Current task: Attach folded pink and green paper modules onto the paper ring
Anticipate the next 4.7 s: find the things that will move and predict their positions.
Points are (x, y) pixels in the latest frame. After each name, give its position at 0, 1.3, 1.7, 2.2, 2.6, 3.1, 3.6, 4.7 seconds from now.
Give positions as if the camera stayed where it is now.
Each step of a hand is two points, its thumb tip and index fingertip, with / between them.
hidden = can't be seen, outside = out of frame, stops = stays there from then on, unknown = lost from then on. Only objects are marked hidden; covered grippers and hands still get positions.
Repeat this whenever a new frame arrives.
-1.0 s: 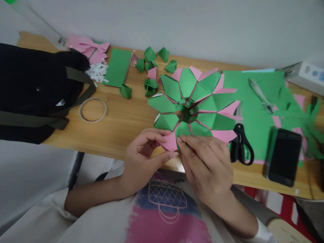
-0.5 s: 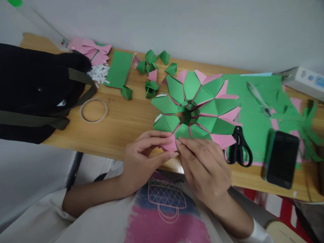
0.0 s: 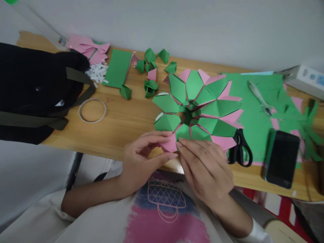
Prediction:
green and pink paper ring: (195, 111) (202, 112) (203, 113) (204, 116) (205, 118) (208, 115) (211, 112) (208, 115)
folded pink paper module: (170, 143) (183, 148) (182, 151) (186, 148) (188, 150) (184, 154) (186, 150) (189, 157)
left hand: (177, 157)/(172, 141) (188, 157)/(190, 149) (163, 150)/(168, 142) (183, 152)/(185, 144) (176, 145)/(180, 147) (174, 133)/(181, 141) (174, 133)/(178, 144) unknown
right hand: (182, 154)/(177, 146) (189, 149)/(184, 141) (191, 147)/(184, 142) (195, 147)/(192, 146) (197, 150)/(192, 148) (194, 158)/(187, 155) (197, 152)/(188, 148) (200, 159)/(192, 153)

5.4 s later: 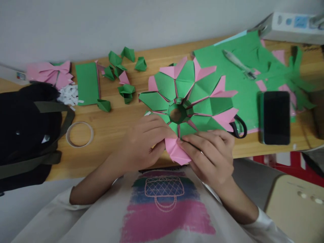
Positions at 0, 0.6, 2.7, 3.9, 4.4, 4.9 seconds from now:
folded pink paper module: (177, 151) (182, 149) (186, 146) (189, 151) stops
left hand: (165, 135)/(177, 141) (167, 137)/(167, 141) (177, 149)/(185, 144) (175, 152)/(179, 153) (180, 149)/(182, 145) (181, 147)/(184, 145)
right hand: (187, 147)/(179, 145) (189, 146)/(184, 143) (192, 155)/(184, 154) (199, 154)/(196, 157) (201, 151)/(200, 160) (202, 153)/(199, 157)

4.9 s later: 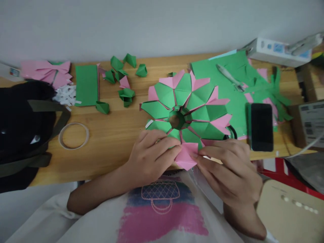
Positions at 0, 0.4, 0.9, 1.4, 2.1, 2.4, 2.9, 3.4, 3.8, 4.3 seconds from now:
green and pink paper ring: (184, 112) (182, 112) (127, 144) (119, 141) (131, 124) (134, 122) (139, 120) (142, 120) (143, 120) (145, 119)
folded pink paper module: (187, 156) (188, 157) (157, 179) (162, 169) (160, 155) (164, 153) (168, 153) (171, 152) (172, 151) (172, 154)
left hand: (178, 151)/(181, 150) (182, 151)/(182, 151) (154, 174)/(156, 172) (143, 161)/(144, 162) (155, 147)/(156, 150) (155, 149)/(159, 151) (160, 151)/(163, 156) (162, 152)/(167, 155) stops
right hand: (197, 157)/(195, 161) (198, 155)/(195, 160) (168, 183)/(163, 170) (192, 146)/(182, 143) (169, 161)/(164, 164) (169, 163)/(163, 163) (174, 164)/(168, 163) (170, 163)/(169, 161) (169, 160)/(166, 162) (173, 163)/(171, 158)

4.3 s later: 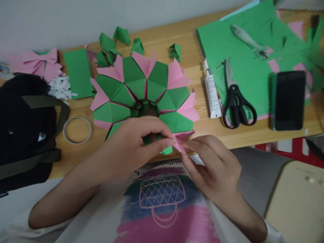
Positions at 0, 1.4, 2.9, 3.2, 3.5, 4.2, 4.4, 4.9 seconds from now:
green and pink paper ring: (146, 101) (147, 102) (121, 130) stops
folded pink paper module: (182, 140) (180, 137) (175, 144) stops
thin roll of white tape: (77, 130) (77, 130) (82, 131) (80, 140) (27, 222) outside outside outside
black-handled scissors: (236, 98) (236, 98) (236, 98) (236, 98) (236, 98) (236, 98) (236, 98) (231, 93)
left hand: (173, 139)/(173, 143) (168, 144)/(168, 143) (71, 117)/(78, 120) (59, 128)/(70, 128) outside unknown

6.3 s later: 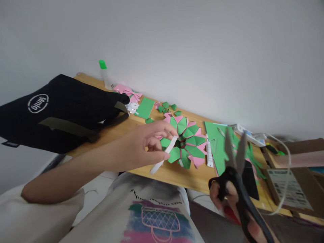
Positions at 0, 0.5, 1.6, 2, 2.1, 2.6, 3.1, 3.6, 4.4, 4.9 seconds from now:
green and pink paper ring: (185, 141) (185, 141) (185, 141) (185, 141) (185, 141) (185, 141) (185, 141) (185, 141) (180, 140) (187, 155)
folded pink paper module: (197, 161) (197, 161) (197, 161) (197, 161) (197, 161) (197, 161) (197, 161) (197, 161) (199, 154) (201, 147)
thin roll of white tape: (157, 165) hidden (155, 181) (159, 171) (142, 146) (133, 133) stops
black-handled scissors: (237, 182) (214, 191) (216, 194) (218, 177) (227, 166) (223, 163) stops
small piece of white tape: hidden (181, 149) (184, 154) (186, 154) (187, 154) (189, 153) (191, 153) (195, 168) hidden hidden
left hand: (168, 154)/(175, 140) (168, 160)/(184, 150) (172, 164)/(187, 156) (160, 159)/(170, 155) (144, 143)/(154, 137) (135, 135)/(140, 124) (186, 161)/(192, 149) (184, 163)/(191, 162) (182, 162)/(175, 155) (188, 149)/(187, 149)
right hand: (242, 216)/(211, 192) (215, 223)/(220, 216) (219, 220)/(223, 222) (219, 180)/(224, 190) (224, 174)/(229, 182) (222, 168)/(226, 173) (194, 161)/(192, 158) (199, 174)/(200, 182) (203, 158)/(213, 145) (205, 155)/(219, 144)

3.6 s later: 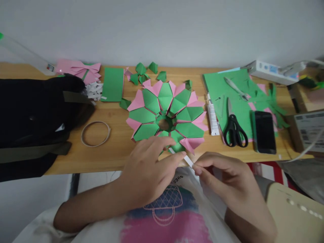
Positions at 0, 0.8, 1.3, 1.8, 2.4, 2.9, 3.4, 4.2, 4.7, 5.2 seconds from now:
green and pink paper ring: (167, 118) (161, 124) (169, 146) (165, 143) (162, 141) stops
folded pink paper module: (191, 144) (195, 133) (198, 122) (193, 116) (170, 102) (172, 102) (173, 104) (174, 101) stops
small piece of white tape: (188, 161) hidden hidden (214, 96) (180, 68) (182, 74) (185, 74) (182, 72) (183, 74) (176, 101)
left hand: (171, 158)/(182, 153) (176, 147)/(166, 140) (177, 133)/(176, 133) (188, 122)/(210, 108) (173, 107)/(168, 104) (171, 108)/(170, 105) (175, 103)/(171, 106) (173, 104)/(172, 106) stops
right hand: (195, 169)/(196, 178) (202, 136)/(215, 114) (204, 133)/(225, 110) (195, 122)/(218, 100) (177, 104)/(177, 76) (176, 101)/(177, 81) (178, 105)/(181, 81) (175, 103)/(178, 79) (177, 100)/(181, 82) (177, 106)/(176, 107)

